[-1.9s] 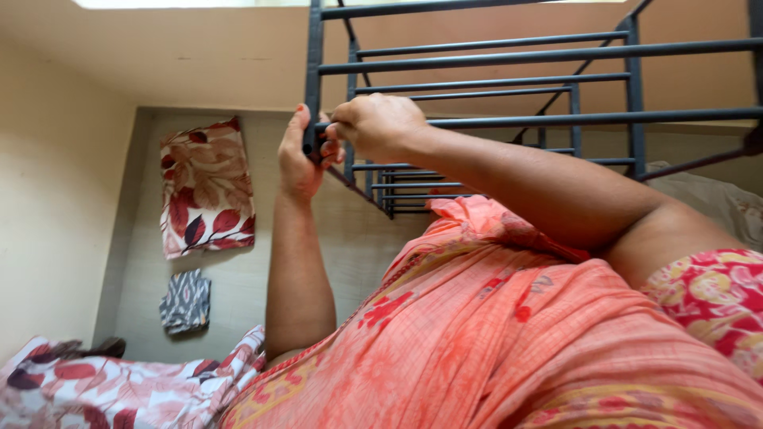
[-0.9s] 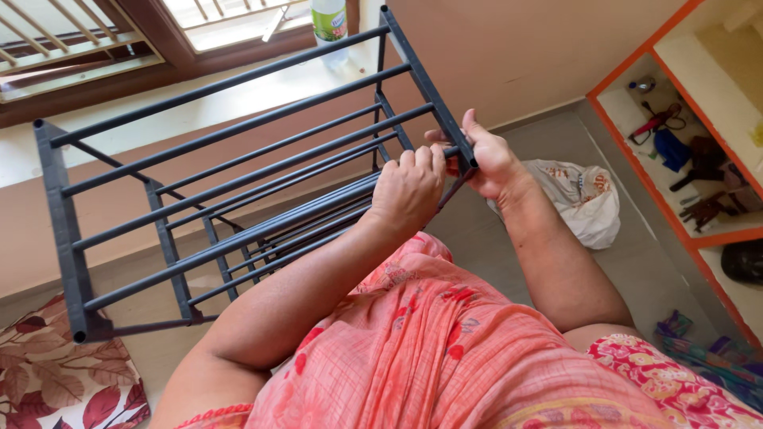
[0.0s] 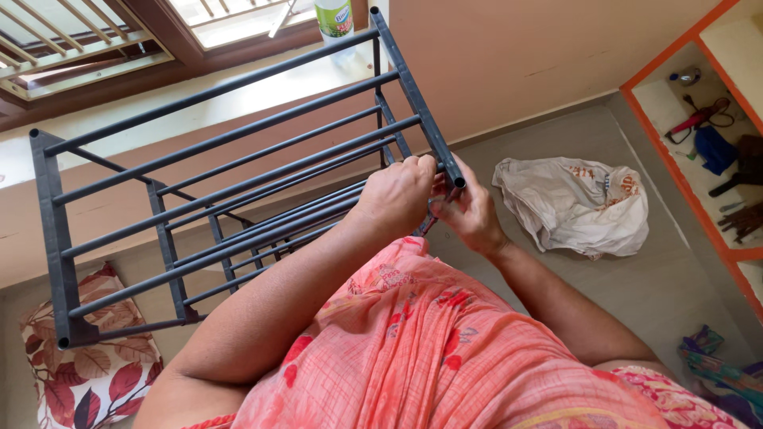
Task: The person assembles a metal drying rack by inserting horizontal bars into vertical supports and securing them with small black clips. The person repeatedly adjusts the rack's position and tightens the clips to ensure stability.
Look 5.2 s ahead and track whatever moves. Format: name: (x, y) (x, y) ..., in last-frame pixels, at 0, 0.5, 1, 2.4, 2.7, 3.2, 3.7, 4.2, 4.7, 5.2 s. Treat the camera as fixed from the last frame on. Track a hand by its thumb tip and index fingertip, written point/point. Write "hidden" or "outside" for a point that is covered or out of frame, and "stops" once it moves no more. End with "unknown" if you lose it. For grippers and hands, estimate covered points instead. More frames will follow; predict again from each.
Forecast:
black metal tiered rack: (250, 188) (253, 193) (251, 190) (246, 194) (243, 195) (247, 197) (253, 195) (254, 195) (250, 205) (258, 205)
left hand: (426, 189)/(423, 171) (460, 184)/(429, 186) (470, 187)/(431, 194) (436, 186)/(417, 183) (434, 187)/(416, 186) (435, 180)/(418, 188) (429, 179)/(422, 154) (457, 229)/(437, 209) (449, 192)/(469, 190) (456, 191)/(476, 196)
right hand: (445, 190)/(445, 153) (441, 196)/(449, 132) (448, 198)/(450, 134) (463, 165)/(438, 139) (459, 174)/(431, 142) (456, 180)/(425, 146) (479, 179)/(448, 159) (474, 198)/(445, 189) (474, 225)/(453, 223) (478, 234)/(460, 228)

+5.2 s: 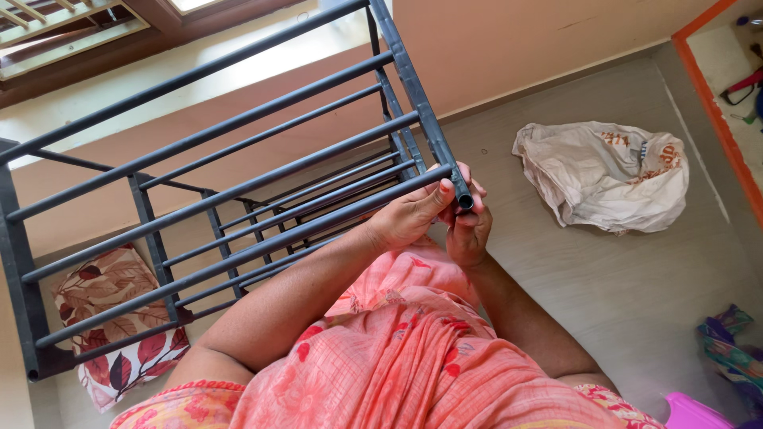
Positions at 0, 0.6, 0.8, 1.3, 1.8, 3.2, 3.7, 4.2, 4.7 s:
black metal tiered rack: (232, 197) (225, 200) (225, 199) (218, 205) (216, 204) (208, 203) (209, 201) (207, 200) (229, 179)
left hand: (444, 182)/(469, 186) (461, 215)/(474, 189) (464, 204)/(477, 189) (468, 201)/(475, 191) (470, 202)/(480, 194) (460, 200)/(457, 184) (463, 209)/(451, 191) (456, 203)/(450, 190) (442, 227)/(431, 192)
right hand: (472, 225)/(456, 215) (492, 214)/(491, 184) (449, 219)/(470, 187) (450, 205)/(453, 186) (458, 206)/(457, 189) (459, 199)/(450, 183) (461, 194)/(463, 183) (466, 191)/(461, 185) (457, 203)/(465, 163)

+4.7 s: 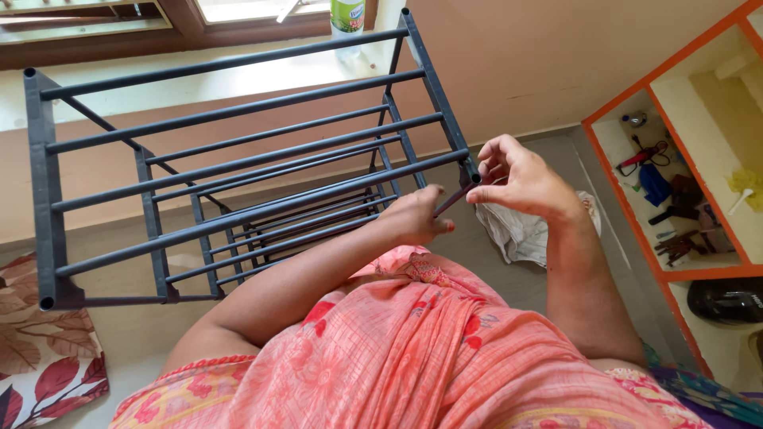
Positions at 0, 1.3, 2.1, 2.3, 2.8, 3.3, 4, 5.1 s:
left hand: (452, 223)/(441, 194) (413, 184)/(407, 136) (463, 147)/(445, 172) (462, 148)/(443, 170) (458, 153)/(448, 169) (454, 146)/(442, 169) (457, 158)/(455, 168) (456, 151)/(438, 166)
right hand: (470, 198)/(475, 166) (430, 206)/(426, 187) (472, 138)/(439, 156) (485, 151)/(438, 156) (464, 165)/(441, 150) (462, 160)/(439, 149) (461, 161)/(438, 144) (468, 186)/(439, 182)

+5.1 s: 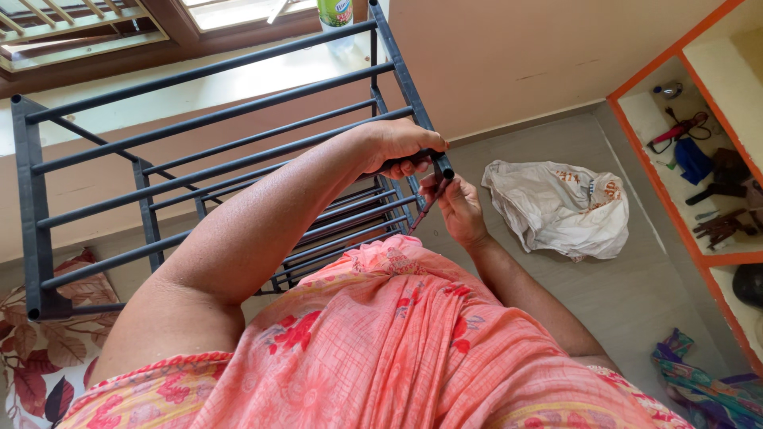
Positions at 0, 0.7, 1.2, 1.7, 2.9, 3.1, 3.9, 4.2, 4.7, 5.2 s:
left hand: (448, 144)/(428, 160) (442, 141)/(431, 155) (440, 141)/(432, 157) (442, 139)/(430, 160) (440, 140)/(438, 177) (443, 143)/(434, 176) (450, 141)/(430, 177) (447, 142)/(427, 180) (433, 218)/(430, 202) (466, 208)/(470, 177)
right hand: (460, 181)/(433, 176) (455, 191)/(436, 193) (449, 194)/(434, 190) (448, 189)/(453, 158) (453, 185)/(449, 151) (450, 184)/(449, 151) (441, 185)/(438, 158) (450, 185)/(441, 154) (470, 178)/(458, 152) (468, 163)/(464, 155)

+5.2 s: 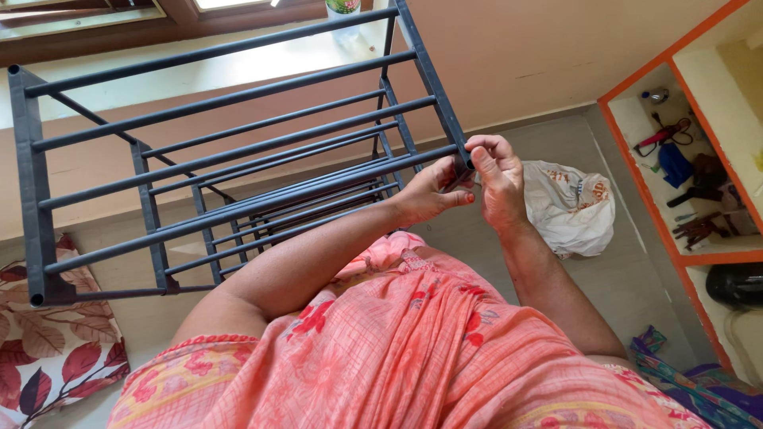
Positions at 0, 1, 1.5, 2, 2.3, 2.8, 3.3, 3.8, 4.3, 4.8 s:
black metal tiered rack: (248, 164) (263, 164) (254, 165) (267, 160) (267, 160) (253, 163) (260, 171) stops
left hand: (471, 199)/(475, 168) (468, 173)/(481, 174) (473, 182)/(483, 170) (472, 213)/(458, 201) (437, 114)/(439, 108) (403, 71)/(405, 52) (403, 79)/(406, 73) (419, 64)/(411, 82) (418, 74)/(414, 67) (423, 62)/(412, 72)
right hand: (479, 154)/(474, 146) (479, 115)/(475, 101) (405, 133)/(422, 76) (467, 88)/(462, 58) (495, 69)/(455, 79) (429, 42)/(412, 59) (421, 36)/(411, 58) (427, 39)/(416, 62) (432, 38)/(414, 50) (430, 41)/(412, 54)

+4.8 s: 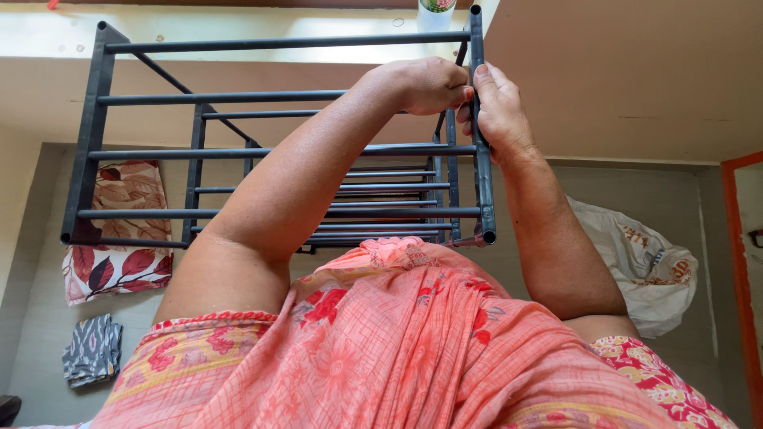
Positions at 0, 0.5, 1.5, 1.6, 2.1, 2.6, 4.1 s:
black metal tiered rack: (286, 153) (279, 160) (267, 164) (263, 166) (261, 170) (264, 173) (280, 149)
left hand: (472, 83)/(460, 91) (449, 47)/(444, 41) (451, 30)/(439, 31) (460, 25)/(435, 34) (463, 34)/(435, 55) (462, 37)/(436, 54) (442, 38)/(441, 39)
right hand: (483, 65)/(463, 72) (480, 18)/(461, 37) (450, 45)/(445, 28) (451, 49)/(442, 31) (448, 42)/(431, 46) (447, 42)/(431, 44) (464, 15)/(473, 23)

